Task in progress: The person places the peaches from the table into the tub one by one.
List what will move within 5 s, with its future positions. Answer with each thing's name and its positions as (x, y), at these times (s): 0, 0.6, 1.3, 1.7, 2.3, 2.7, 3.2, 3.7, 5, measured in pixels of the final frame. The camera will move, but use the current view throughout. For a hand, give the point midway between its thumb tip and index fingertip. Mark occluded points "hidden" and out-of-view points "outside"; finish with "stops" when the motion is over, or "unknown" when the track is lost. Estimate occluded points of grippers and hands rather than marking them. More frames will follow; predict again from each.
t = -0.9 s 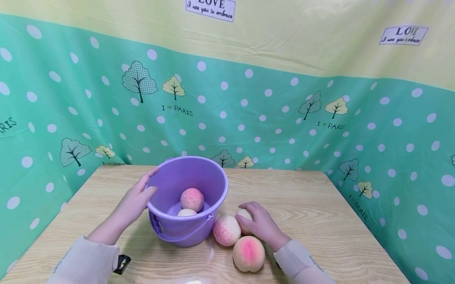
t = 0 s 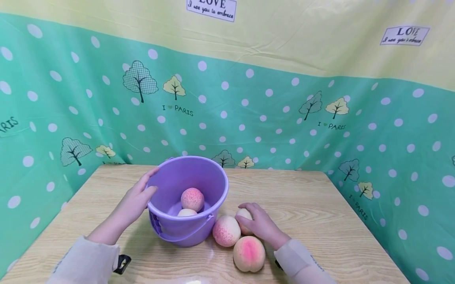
cream peach with pink speckles: (245, 221) (245, 221) (245, 221) (245, 221) (246, 220) (248, 218) (249, 217) (251, 215) (256, 207)

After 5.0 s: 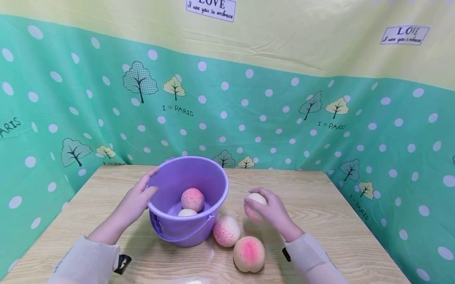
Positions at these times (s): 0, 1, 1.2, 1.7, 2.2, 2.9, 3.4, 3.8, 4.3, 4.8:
cream peach with pink speckles: (256, 207) (255, 208) (255, 207) (255, 203) (254, 200) (253, 196) (252, 194) (252, 193) (251, 192) (250, 190)
right hand: (245, 198) (244, 199) (244, 198) (245, 193) (244, 190) (242, 186) (241, 184) (241, 182) stops

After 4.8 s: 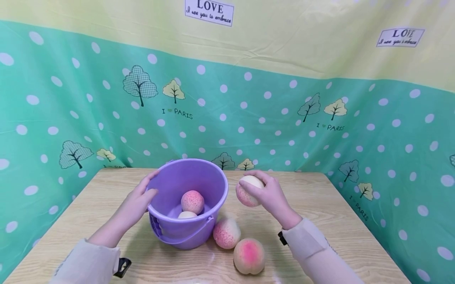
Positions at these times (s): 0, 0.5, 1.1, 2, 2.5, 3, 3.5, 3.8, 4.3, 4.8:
cream peach with pink speckles: (250, 191) (248, 189) (246, 187) (244, 185) (242, 184) (241, 184) (239, 181) (237, 180) (233, 179) (230, 177)
right hand: (239, 181) (238, 179) (237, 177) (236, 175) (234, 174) (233, 173) (231, 171) (230, 169) (226, 167) (222, 166)

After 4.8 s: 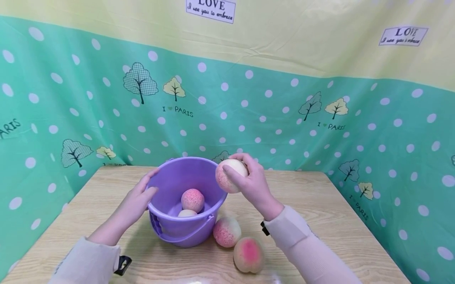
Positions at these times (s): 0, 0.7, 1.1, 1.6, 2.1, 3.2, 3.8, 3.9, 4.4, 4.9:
cream peach with pink speckles: (231, 176) (224, 175) (221, 175) (218, 178) (212, 179) (205, 180) (202, 180) (201, 180) (196, 183) (195, 182)
right hand: (223, 165) (215, 165) (212, 165) (209, 168) (203, 169) (194, 172) (190, 174) (189, 174) (183, 179) (181, 180)

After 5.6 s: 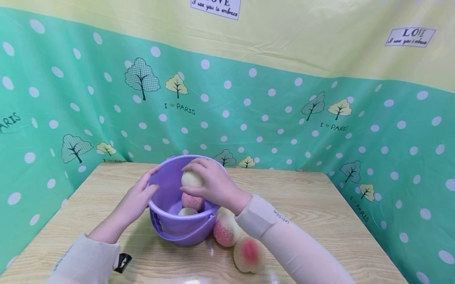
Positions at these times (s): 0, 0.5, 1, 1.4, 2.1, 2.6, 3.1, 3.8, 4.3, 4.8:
cream peach with pink speckles: (193, 183) (192, 184) (205, 208) stops
right hand: (178, 181) (178, 182) (180, 181) (182, 181) (188, 181) (195, 180) (200, 182) (207, 183) (211, 186) (216, 188)

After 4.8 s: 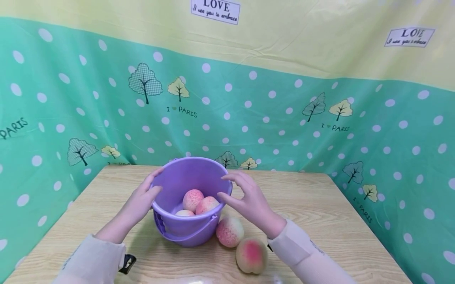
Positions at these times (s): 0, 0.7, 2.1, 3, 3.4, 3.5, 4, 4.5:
right hand: (217, 188) (227, 194) (239, 214) (245, 228) (245, 235) (245, 236) (246, 241) (246, 244)

